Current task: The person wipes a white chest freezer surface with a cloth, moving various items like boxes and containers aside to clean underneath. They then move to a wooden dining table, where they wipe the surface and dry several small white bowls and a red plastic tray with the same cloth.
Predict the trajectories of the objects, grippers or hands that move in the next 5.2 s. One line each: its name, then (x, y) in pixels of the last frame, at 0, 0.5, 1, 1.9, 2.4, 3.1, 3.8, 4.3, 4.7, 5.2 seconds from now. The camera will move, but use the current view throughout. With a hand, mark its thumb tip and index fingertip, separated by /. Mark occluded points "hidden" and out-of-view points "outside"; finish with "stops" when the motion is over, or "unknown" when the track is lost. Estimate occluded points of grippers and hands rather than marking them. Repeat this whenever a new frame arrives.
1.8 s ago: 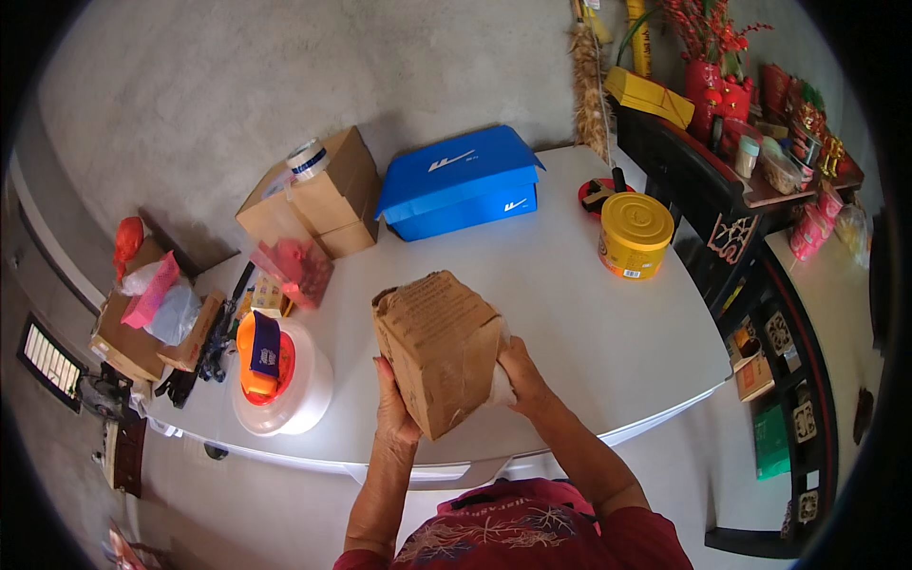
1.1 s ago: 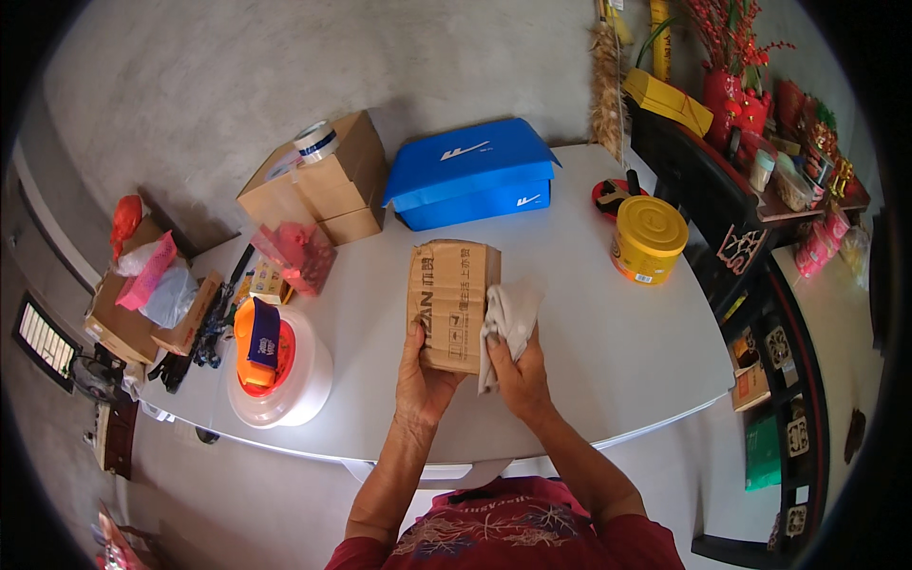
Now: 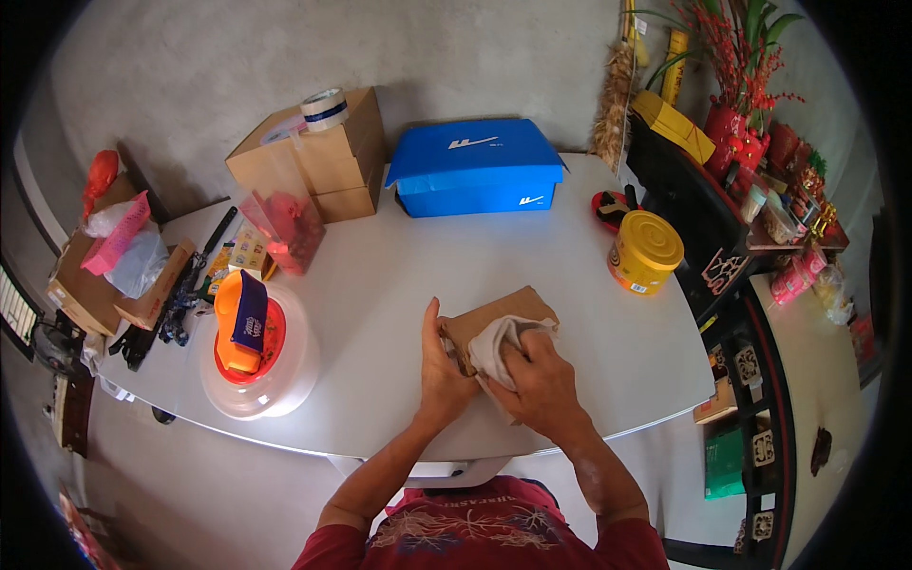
small cardboard box with shipping label: (493, 325) (490, 350) (459, 345) (451, 359) (432, 350) (406, 345) (400, 330) (439, 325) (498, 293) (439, 121)
off-white cleaning cloth: (499, 346) (558, 326) (519, 368) (519, 315) (467, 416) (468, 350) (438, 398) (466, 366) (559, 349) (573, 365)
left hand: (501, 368)/(434, 303) (475, 369)/(446, 290) (482, 373)/(429, 315) (439, 384)/(393, 319) (413, 362)/(374, 322) (370, 363)/(375, 330) (359, 343)/(375, 322) (437, 354)/(397, 303) (490, 321)/(453, 269) (429, 142)/(402, 107)
right hand: (490, 379)/(502, 347) (543, 315)/(540, 311) (518, 384)/(519, 357) (507, 298)/(503, 299) (479, 434)/(467, 410) (460, 367)/(467, 337) (442, 435)/(431, 400) (484, 402)/(469, 372) (560, 369)/(553, 342) (570, 389)/(564, 363)

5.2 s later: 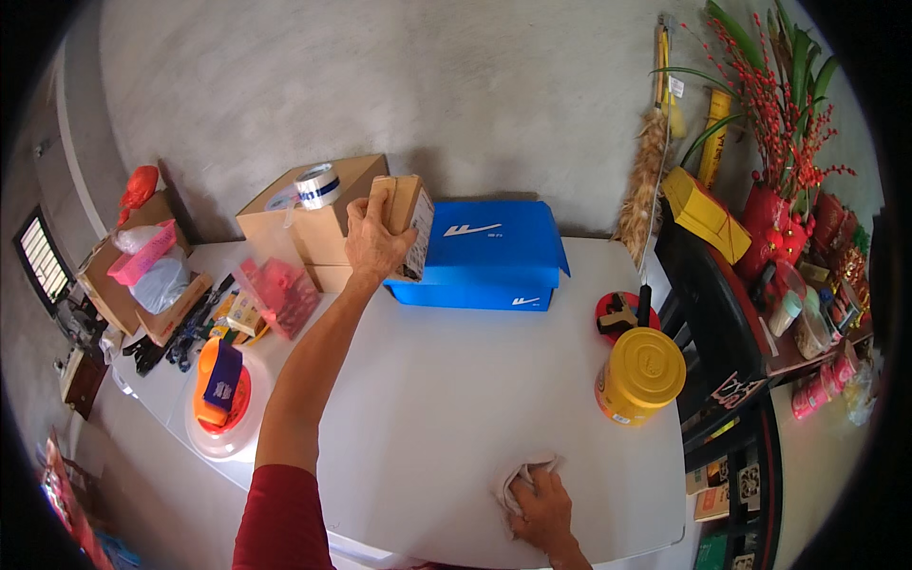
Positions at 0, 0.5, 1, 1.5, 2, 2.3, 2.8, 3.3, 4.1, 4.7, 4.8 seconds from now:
off-white cleaning cloth: (523, 487) (524, 490) (515, 477) (513, 480) (509, 478) (513, 480) (515, 480) (504, 479) (506, 481) stops
yellow lidded tub: (640, 375) (640, 375) (640, 375) (640, 370) (525, 223) (510, 221) (480, 219) (474, 223) stops
red dish holding a black and gold tool: (624, 316) (624, 316) (624, 316) (624, 316) (624, 316) (624, 316) (624, 316) (624, 316) (621, 298) (481, 184) (471, 187)
left hand: (410, 234)/(385, 194) (423, 214)/(411, 187) (594, 358)/(599, 287) (648, 408)/(653, 344) (551, 260)/(522, 201) (529, 235)/(505, 194) (496, 222)/(483, 196) (583, 304)/(577, 304) (601, 318)/(601, 323) (463, 202)/(472, 203) (454, 201)/(462, 202)
right hand: (516, 509)/(512, 484) (512, 511)/(510, 483) (509, 500)/(504, 478) (503, 493)/(503, 477) (504, 503)/(501, 477) (508, 499)/(502, 478) (508, 505)/(504, 478) (497, 507)/(495, 477) (500, 504)/(499, 485) stops

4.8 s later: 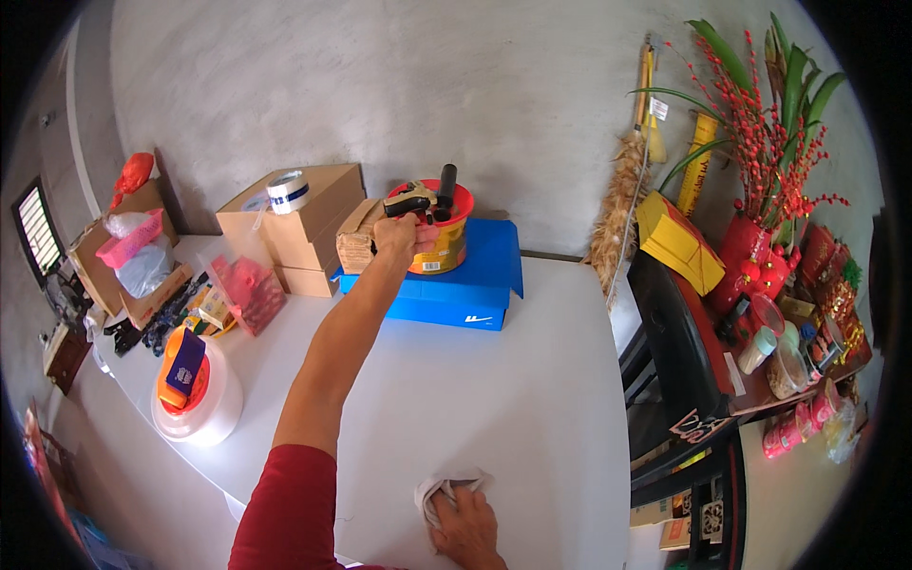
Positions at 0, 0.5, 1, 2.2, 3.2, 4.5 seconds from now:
off-white cleaning cloth: (446, 494) (449, 492) (554, 366) (448, 412) (447, 464) (550, 442)
red dish holding an orange and blue scoop: (182, 373) (182, 373) (182, 373) (182, 373) (181, 374) (409, 370)
left hand: (414, 215)/(422, 217) (421, 267)/(426, 281) (366, 447)/(347, 410) (158, 417)/(153, 417) (174, 379)/(179, 387) (373, 369)/(375, 379)
right hand: (440, 518)/(436, 495) (443, 517)/(444, 492) (540, 373)/(557, 354) (432, 432)/(451, 405) (433, 473)/(451, 449) (533, 464)/(550, 434)

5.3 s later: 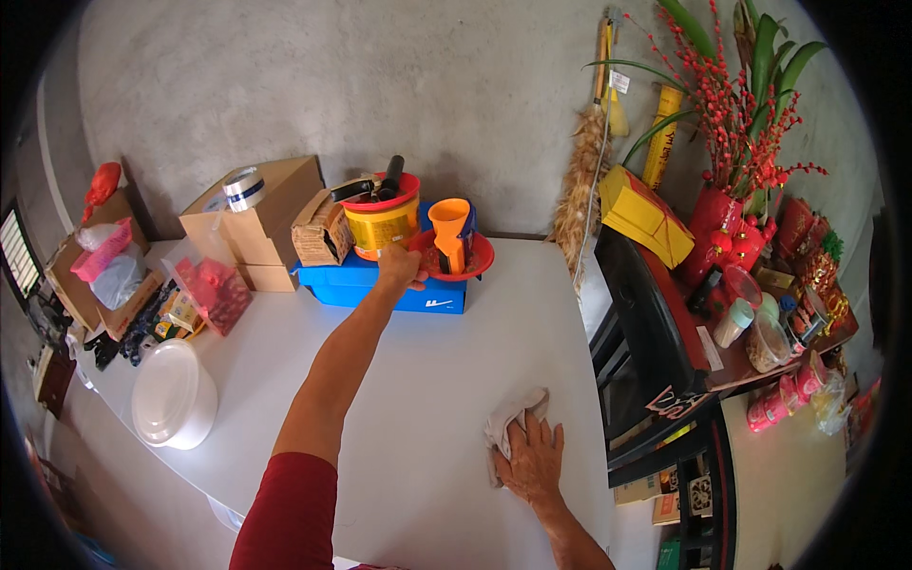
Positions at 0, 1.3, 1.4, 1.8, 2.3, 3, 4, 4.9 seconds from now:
off-white cleaning cloth: (514, 423) (534, 419) (529, 417) (380, 409) (288, 342) (210, 377) (480, 452) (392, 513)
round translucent white lidded container: (174, 393) (174, 393) (174, 393) (189, 394) (181, 415) (152, 411) (228, 389) (240, 373)
left hand: (417, 254)/(417, 255) (287, 352)/(267, 334) (188, 377)/(158, 358) (152, 413)/(158, 427) (142, 429)/(146, 426) (126, 443)/(138, 435) (183, 409)/(197, 399) (197, 388)/(201, 390)
right hand: (497, 453)/(511, 427) (517, 442)/(537, 412) (512, 437)/(531, 410) (363, 428)/(374, 397) (281, 356)/(285, 331) (207, 400)/(206, 379) (456, 465)/(483, 438) (394, 519)/(402, 498)

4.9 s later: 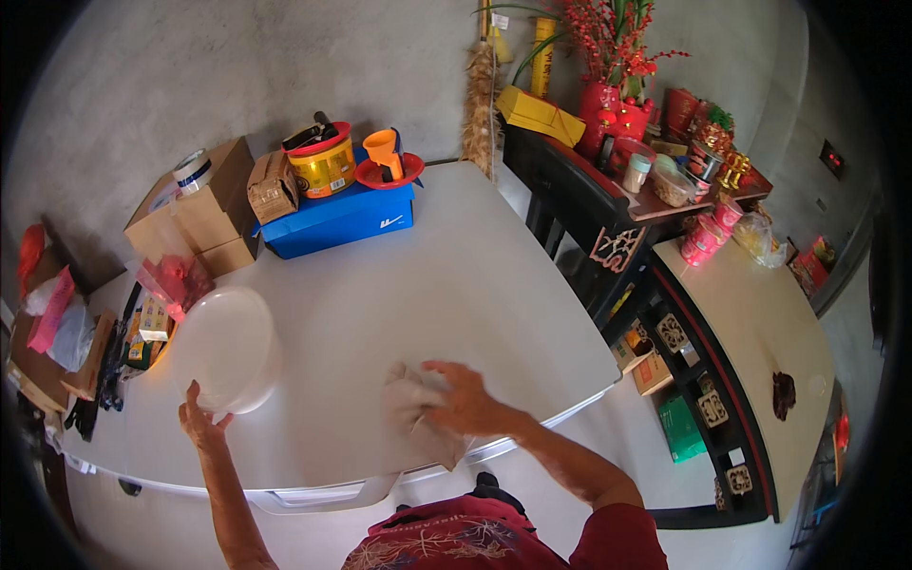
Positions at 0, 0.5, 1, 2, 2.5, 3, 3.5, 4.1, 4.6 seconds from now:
off-white cleaning cloth: (423, 409) (476, 303) (503, 368) (451, 262) (459, 189) (425, 255) (300, 291) (421, 383) (463, 236)
round translucent white lidded container: (228, 351) (196, 364) stops
left hand: (192, 385)/(193, 393) (214, 424)/(207, 422) (439, 378)/(424, 370) (490, 417)/(446, 397) (494, 422)/(447, 410) (496, 415)/(452, 399) (498, 414)/(456, 395) (484, 414)/(430, 400) (484, 411)/(435, 405)
right hand: (428, 412)/(425, 390) (510, 286)/(493, 293) (541, 339)/(526, 315) (470, 276)/(453, 260) (458, 196)/(456, 186) (443, 269)/(426, 256) (311, 315)/(296, 302) (469, 414)/(431, 403) (468, 262)/(461, 236)

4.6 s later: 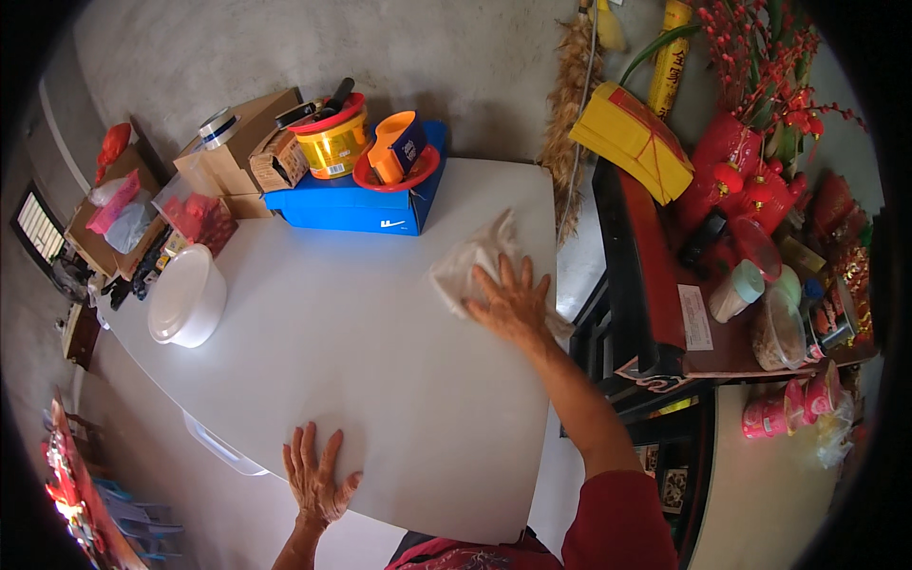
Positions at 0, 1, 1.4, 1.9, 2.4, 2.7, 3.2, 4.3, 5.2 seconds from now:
off-white cleaning cloth: (480, 269) (547, 314) (547, 430) (371, 476) (242, 417) (219, 377) (450, 309) (274, 244) (162, 339)
round translucent white lidded container: (187, 295) (187, 295) (187, 295) (187, 295) (187, 295) (187, 295) (187, 295) (164, 327) (195, 320)
left hand: (366, 474)/(337, 437) (361, 466)/(339, 431) (370, 461)/(352, 428) (318, 459)/(293, 426) (255, 478)/(236, 461) (263, 490)/(245, 476) (205, 429)/(191, 415) (146, 363)/(149, 364) (166, 335)/(174, 330)
right hand: (471, 304)/(479, 267) (540, 331)/(561, 324) (535, 451)/(555, 437) (384, 506)/(366, 485) (261, 442)/(242, 418) (229, 393)/(221, 370) (436, 331)/(450, 305) (271, 261)/(272, 243) (176, 360)/(166, 343)

